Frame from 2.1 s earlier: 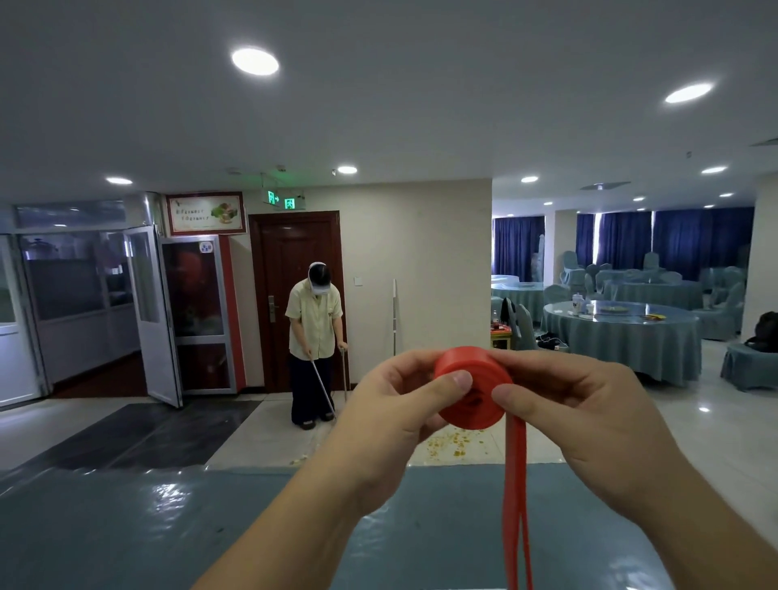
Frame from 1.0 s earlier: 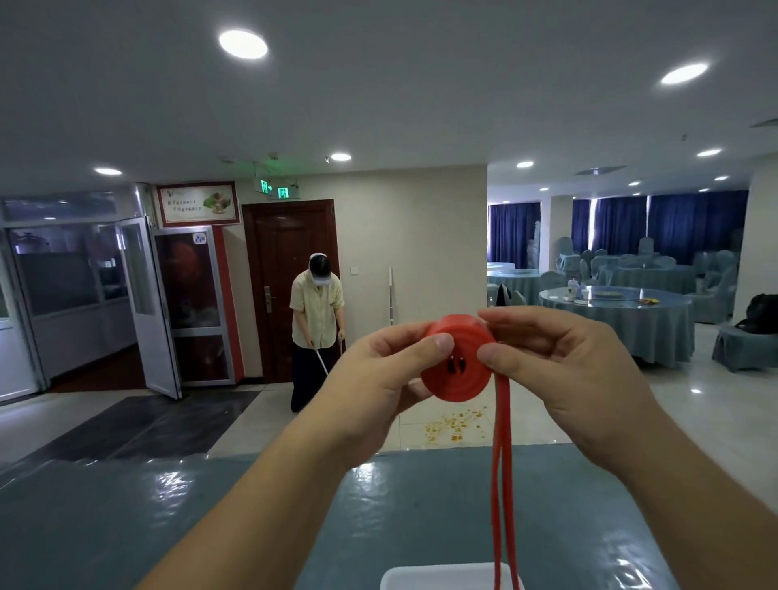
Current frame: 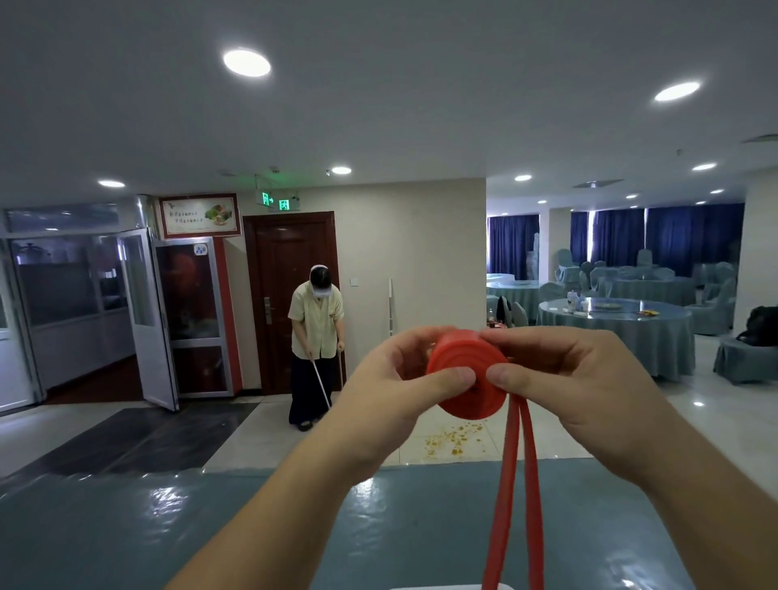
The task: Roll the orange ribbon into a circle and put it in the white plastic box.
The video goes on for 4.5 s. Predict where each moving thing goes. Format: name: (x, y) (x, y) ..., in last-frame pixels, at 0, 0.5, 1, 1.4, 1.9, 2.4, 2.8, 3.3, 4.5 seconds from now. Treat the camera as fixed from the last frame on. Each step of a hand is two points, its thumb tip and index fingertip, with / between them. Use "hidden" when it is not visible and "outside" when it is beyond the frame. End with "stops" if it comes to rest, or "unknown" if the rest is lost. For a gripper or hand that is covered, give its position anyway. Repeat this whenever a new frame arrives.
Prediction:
orange ribbon: (468, 375) (459, 370) (469, 358) (472, 365) (477, 388) (476, 373) (475, 374) (476, 363) (480, 378)
left hand: (471, 373)/(460, 343) (460, 370)/(452, 345) (466, 362)/(464, 339) (466, 353)/(475, 344) (473, 370)/(471, 358) (479, 375)/(471, 344) (485, 375)/(473, 345) (479, 364)/(467, 340) (481, 375)/(468, 349)
right hand: (498, 376)/(481, 331) (498, 372)/(484, 334) (512, 361)/(500, 319) (511, 373)/(498, 325) (502, 382)/(486, 341) (517, 366)/(499, 329) (518, 367)/(501, 331) (534, 368)/(518, 336) (521, 376)/(504, 332)

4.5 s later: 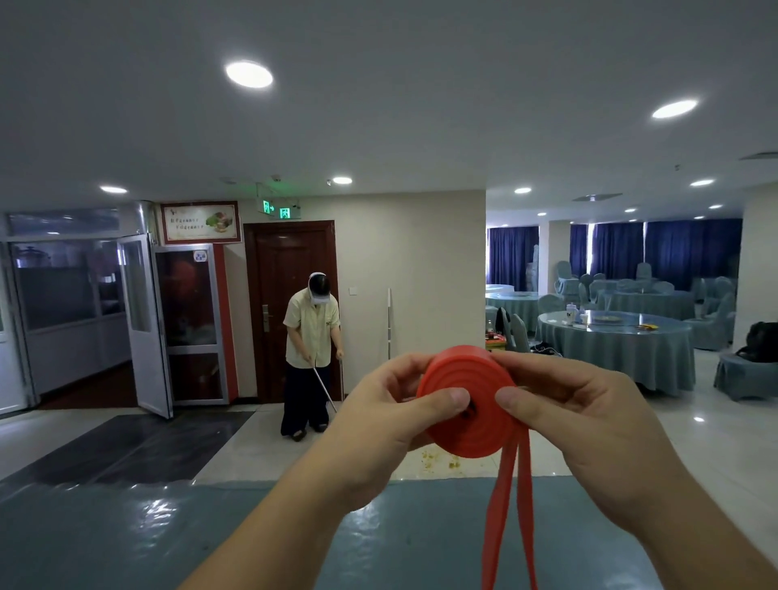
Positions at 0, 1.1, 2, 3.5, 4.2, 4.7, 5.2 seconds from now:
orange ribbon: (468, 401) (460, 385) (465, 417) (469, 446) (473, 449) (471, 443) (471, 438)
left hand: (468, 398)/(458, 370) (457, 382)/(448, 356) (470, 417)/(460, 382) (468, 418)/(468, 403) (473, 438)/(471, 410) (454, 410)/(465, 398) (457, 415)/(457, 405)
right hand: (509, 402)/(493, 353) (512, 386)/(500, 341) (514, 409)/(496, 366) (523, 429)/(501, 387) (522, 430)/(504, 394) (518, 429)/(500, 387) (527, 425)/(508, 386)

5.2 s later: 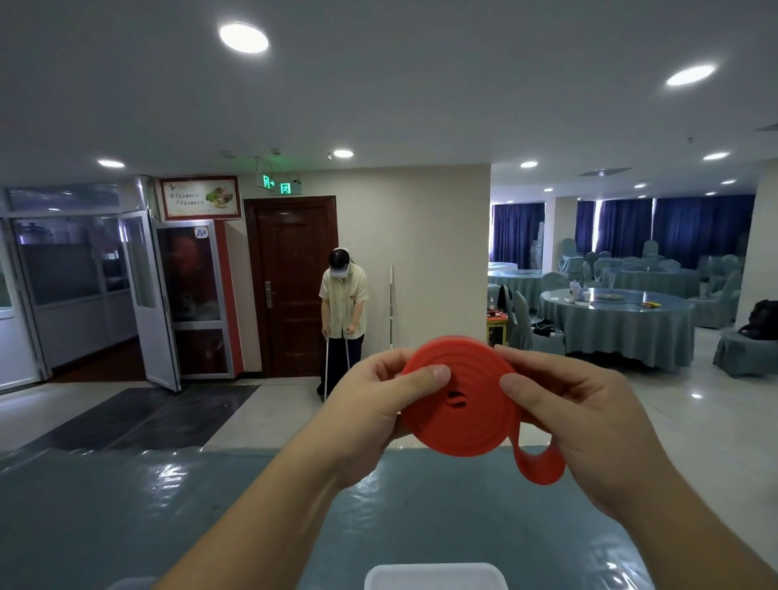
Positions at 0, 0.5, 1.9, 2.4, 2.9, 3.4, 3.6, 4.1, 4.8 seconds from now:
orange ribbon: (461, 397) (472, 424) (475, 566) outside outside outside outside outside outside
left hand: (447, 375)/(449, 368) (465, 410)/(463, 399) (462, 553)/(466, 562) (426, 570)/outside outside outside outside outside outside
right hand: (514, 383)/(497, 347) (517, 394)/(504, 372) (505, 560)/(498, 544) outside outside outside outside outside outside

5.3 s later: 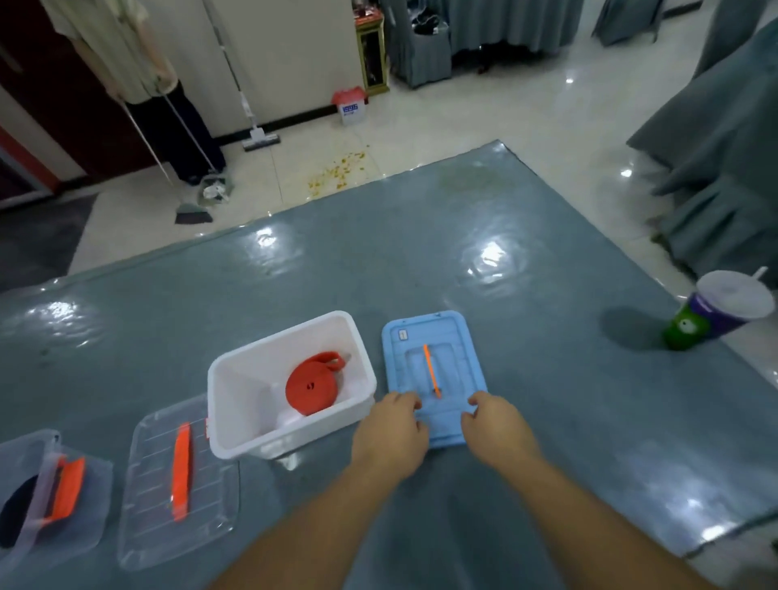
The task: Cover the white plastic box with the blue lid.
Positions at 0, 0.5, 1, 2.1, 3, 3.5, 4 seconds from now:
blue lid with orange handle: (435, 375) (435, 375) (445, 385) (324, 364) (303, 381) stops
left hand: (417, 420)/(419, 404) (407, 440)/(402, 426) (415, 455)/(414, 441) (212, 438)/(219, 429) (218, 432)/(209, 410) (222, 434)/(217, 417) (214, 464)/(208, 431)
right hand: (469, 414)/(470, 404) (443, 393)/(452, 394) (457, 385)/(456, 387) (337, 348)/(326, 348) (311, 357)/(296, 351) (284, 425)/(306, 387) (308, 488)/(327, 443)

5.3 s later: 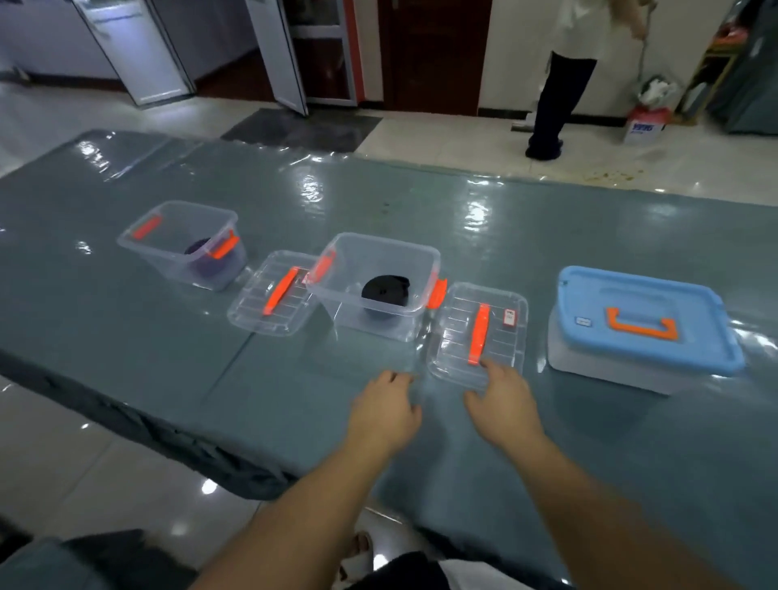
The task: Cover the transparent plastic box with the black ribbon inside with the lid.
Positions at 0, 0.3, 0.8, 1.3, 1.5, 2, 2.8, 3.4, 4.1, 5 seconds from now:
large transparent lid with orange handle: (479, 335) (479, 335) (479, 335) (479, 335) (481, 333) (483, 349) (458, 373) (396, 281) (379, 274) (383, 280)
left hand: (415, 402)/(411, 377) (366, 399)/(368, 379) (379, 372)/(381, 357) (396, 360)/(398, 348) (397, 359)/(398, 348) (387, 361)/(392, 352) (343, 333)/(357, 326) (308, 269)/(318, 267) (322, 261)/(319, 260) (321, 263)/(325, 261)
right hand: (474, 398)/(481, 366) (442, 374)/(455, 356) (465, 374)/(483, 367) (470, 340)/(480, 345) (473, 329)/(487, 331) (473, 338)/(485, 344) (454, 365)/(459, 373) (384, 279)/(397, 266) (365, 264)/(369, 252) (429, 286)/(439, 288)

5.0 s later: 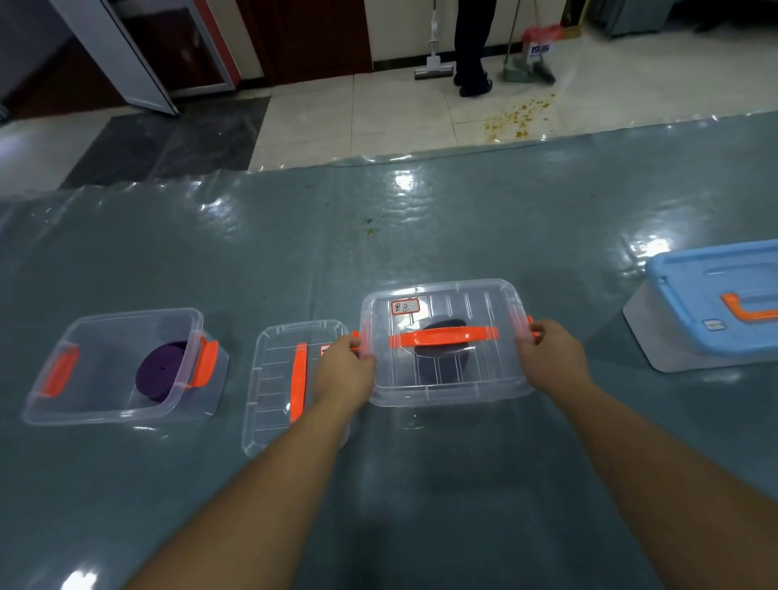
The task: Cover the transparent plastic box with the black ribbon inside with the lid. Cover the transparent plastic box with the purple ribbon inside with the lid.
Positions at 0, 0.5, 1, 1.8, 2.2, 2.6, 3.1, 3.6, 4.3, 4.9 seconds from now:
left hand: (368, 353)/(366, 345) (375, 347)/(347, 333) (371, 351)/(371, 340) (368, 353)/(374, 346) (372, 394)/(363, 364) (275, 469)/(267, 436) (109, 575)/(105, 525) (54, 589)/(56, 535) (81, 507)/(102, 473) (139, 475)/(166, 445)
right hand: (521, 337)/(528, 332) (521, 337)/(532, 329) (518, 340)/(525, 340) (529, 337)/(520, 332) (528, 341)/(520, 341) (433, 373)/(438, 358) (210, 539)/(230, 494) (151, 539)/(179, 498) (163, 502)/(193, 481) (229, 463)/(250, 456)

